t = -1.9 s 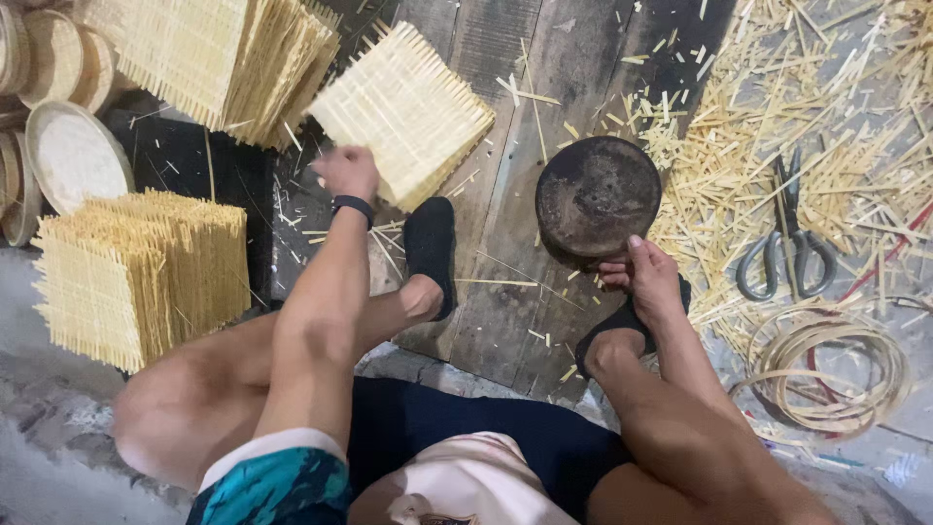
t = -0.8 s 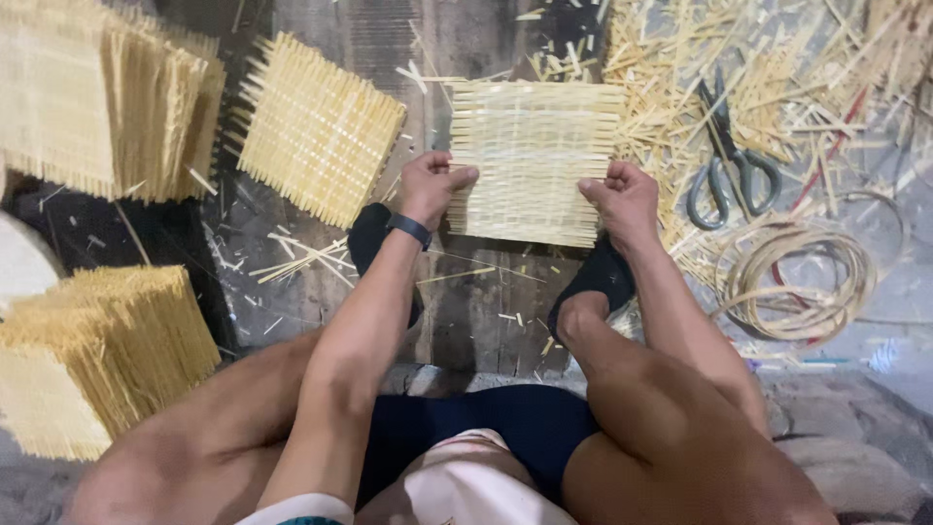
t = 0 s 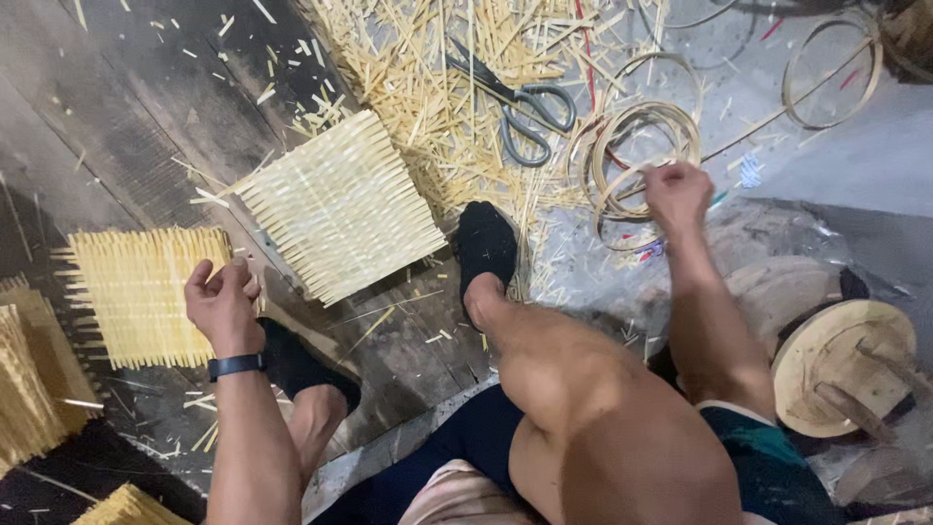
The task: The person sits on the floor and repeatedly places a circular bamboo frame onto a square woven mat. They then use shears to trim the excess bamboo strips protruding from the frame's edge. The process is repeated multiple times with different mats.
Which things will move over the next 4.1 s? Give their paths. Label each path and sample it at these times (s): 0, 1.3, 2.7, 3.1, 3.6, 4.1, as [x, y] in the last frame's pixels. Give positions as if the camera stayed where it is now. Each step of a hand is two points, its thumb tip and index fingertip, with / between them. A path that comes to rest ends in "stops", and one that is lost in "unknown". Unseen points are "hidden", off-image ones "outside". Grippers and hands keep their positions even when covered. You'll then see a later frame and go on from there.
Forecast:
circular bamboo frame: [652, 153] [417, 415] [342, 224] [344, 221] [348, 224] [360, 225]
left hand: [237, 262]/[207, 262] [225, 339]/[331, 354] [284, 254]/[278, 250] [290, 251]/[280, 246] [298, 252]/[286, 246] [312, 254]/[300, 251]
right hand: [650, 170]/[658, 179] [308, 393]/[313, 383] [389, 188]/[395, 177] [395, 188]/[397, 180] [398, 192]/[402, 185] [403, 193]/[406, 188]

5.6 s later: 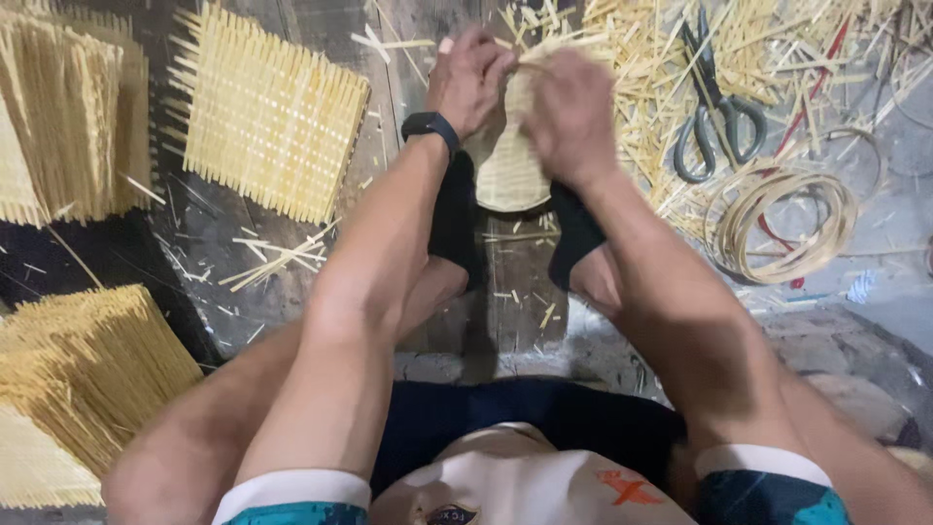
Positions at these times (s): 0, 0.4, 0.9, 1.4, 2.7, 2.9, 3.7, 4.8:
woven bamboo mat: [513, 139] [515, 139] [517, 140] [538, 115] hidden hidden hidden hidden
circular bamboo frame: [518, 140] [515, 141] [517, 143] [538, 116] [542, 155] [541, 148] [525, 140] [533, 148]
metal shears: [711, 102] [711, 102] [711, 102] [711, 102] [711, 102] [716, 120] [613, 152] [629, 133]
left hand: [510, 58]/[507, 58] [507, 50]/[509, 55] [458, 112]/[455, 107] [508, 91]/[504, 42] [556, 183]/[508, 126] [564, 189]/[530, 111] [575, 165]/[514, 99] [545, 199]/[557, 113]
right hand: [511, 123]/[524, 90] [548, 47]/[547, 78] [678, 3]/[640, 22] outside [660, 110]/[689, 86] [697, 160]/[746, 128] [611, 181]/[649, 167] [636, 163]/[667, 139]

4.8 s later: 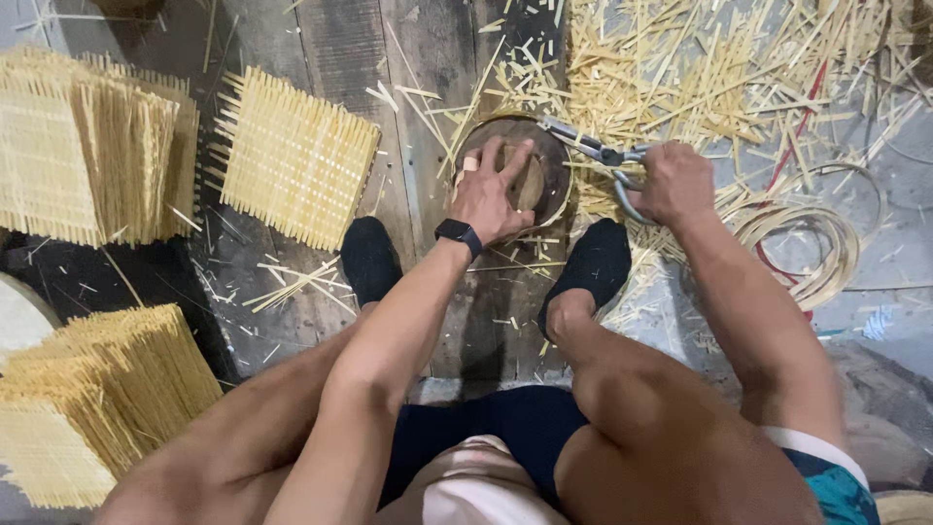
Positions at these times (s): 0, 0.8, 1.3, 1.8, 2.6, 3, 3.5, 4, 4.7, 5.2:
dark round wooden mold: [512, 175] [510, 176] [511, 181] [508, 183] [507, 179] [508, 179] [508, 182] [507, 185] [512, 183] [518, 194]
circular bamboo frame: [512, 174] [510, 176] [511, 181] [508, 183] [507, 179] [508, 179] [508, 182] [507, 185] [512, 183] [519, 193]
metal shears: [608, 156] [611, 153] [589, 152] [589, 153] [595, 155] [593, 151] [583, 154] [623, 161] [652, 127] [689, 134]
left hand: [526, 220]/[530, 141] [522, 219]/[524, 142] [530, 221]/[514, 144] [525, 220]/[510, 142] [536, 220]/[515, 140] [542, 220]/[526, 144] [517, 239]/[545, 166] [493, 239]/[542, 169] [535, 204]/[559, 165] [521, 139]/[519, 133]
right hand: [618, 184]/[648, 160] [615, 176]/[653, 161] [598, 180]/[635, 151] [594, 179]/[634, 158] [601, 181]/[643, 162] [600, 178]/[640, 156] [593, 182]/[634, 151] [631, 183]/[655, 176] [647, 154]/[678, 152] [569, 182]/[574, 176]

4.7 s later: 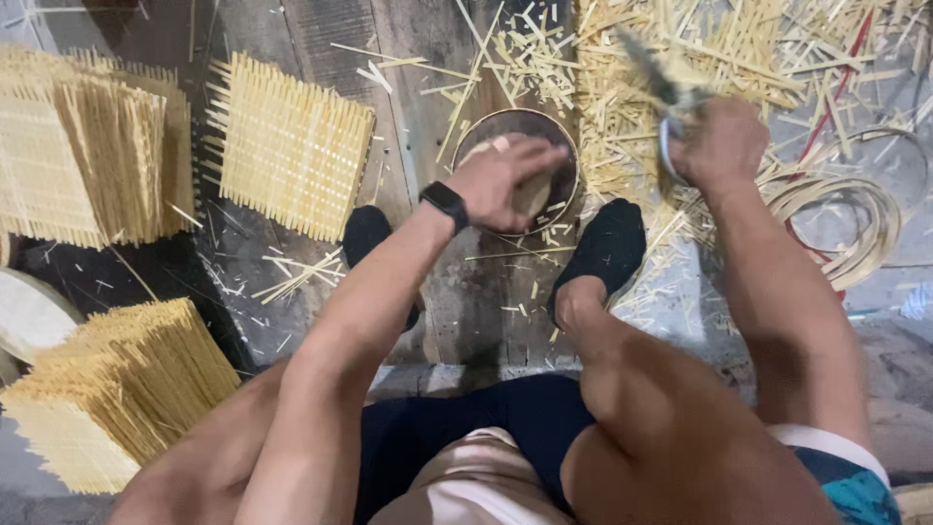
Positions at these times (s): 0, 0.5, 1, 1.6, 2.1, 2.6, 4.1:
dark round wooden mold: [515, 171] [525, 179] [528, 176] [522, 166] [522, 166] [546, 178] [508, 161]
circular bamboo frame: [515, 171] [525, 177] [528, 175] [522, 166] [522, 166] [539, 154] hidden
metal shears: [669, 99] [719, 103] stops
left hand: [540, 192]/[564, 149] [525, 120]/[523, 113] [480, 138]/[468, 149] [461, 170]/[469, 175] [498, 210]/[500, 217] [522, 171]/[520, 138] [364, 193]/[325, 171]
right hand: [664, 130]/[699, 126] [579, 164]/[584, 156] [584, 179]/[590, 175] [588, 186]/[587, 189] [572, 196]/[578, 197] [544, 199]/[568, 167] [551, 168]/[543, 177]

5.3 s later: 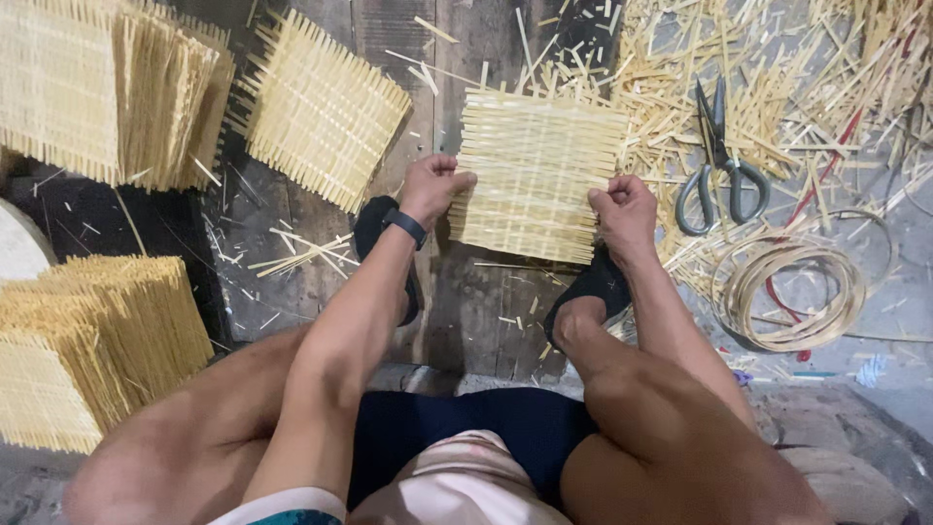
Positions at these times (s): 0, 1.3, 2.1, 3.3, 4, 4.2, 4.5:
woven bamboo mat: [536, 175] [559, 178] stops
circular bamboo frame: hidden [914, 287] [762, 252] [655, 242] [622, 291] [611, 298] [602, 301]
left hand: [473, 179]/[462, 170] [416, 131]/[403, 118] [612, 170]/[650, 183] [584, 181]/[634, 206] [607, 263]/[581, 292] [603, 250]/[569, 282] [573, 195]/[598, 229]
right hand: [591, 193]/[605, 191] [862, 308]/[864, 309] outside/[881, 332] [790, 167]/[757, 191] [677, 234]/[703, 270] [666, 216]/[700, 267] [577, 281]/[583, 254]

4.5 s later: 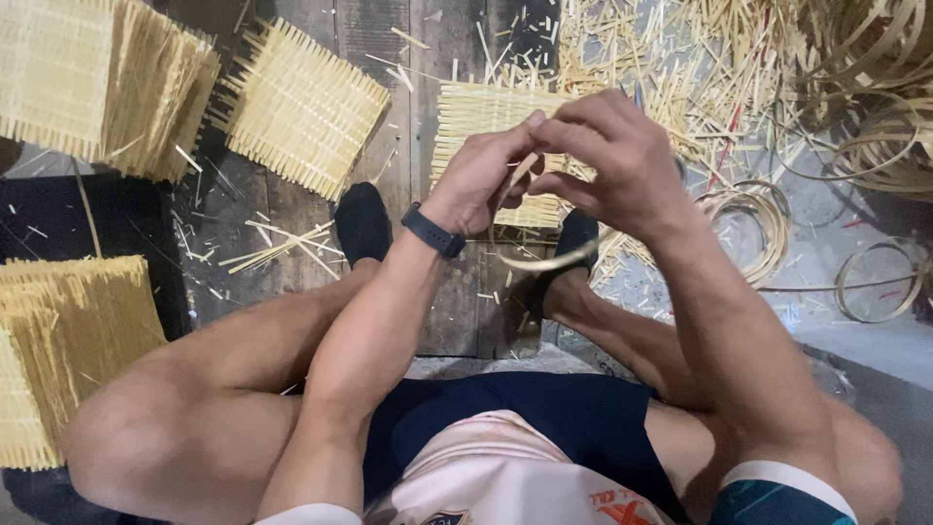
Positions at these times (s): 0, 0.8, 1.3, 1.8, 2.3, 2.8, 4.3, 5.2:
circular bamboo frame: [561, 201] [565, 236] [557, 156] [560, 160] [544, 112] [529, 113] [488, 157] [483, 164]
left hand: [530, 116]/[548, 153] [492, 85]/[526, 173] [493, 89]/[499, 127] [491, 89]/[488, 122] [438, 75]/[445, 125] [430, 74]/[435, 117] [429, 133]/[427, 139] [429, 157]/[423, 153]
right hand: [542, 179]/[548, 143] [530, 158]/[531, 154] [652, 87]/[626, 114] [647, 83]/[619, 125] [659, 78]/[619, 116] [643, 90]/[607, 128] [543, 148]/[549, 146] [535, 157]/[541, 154]

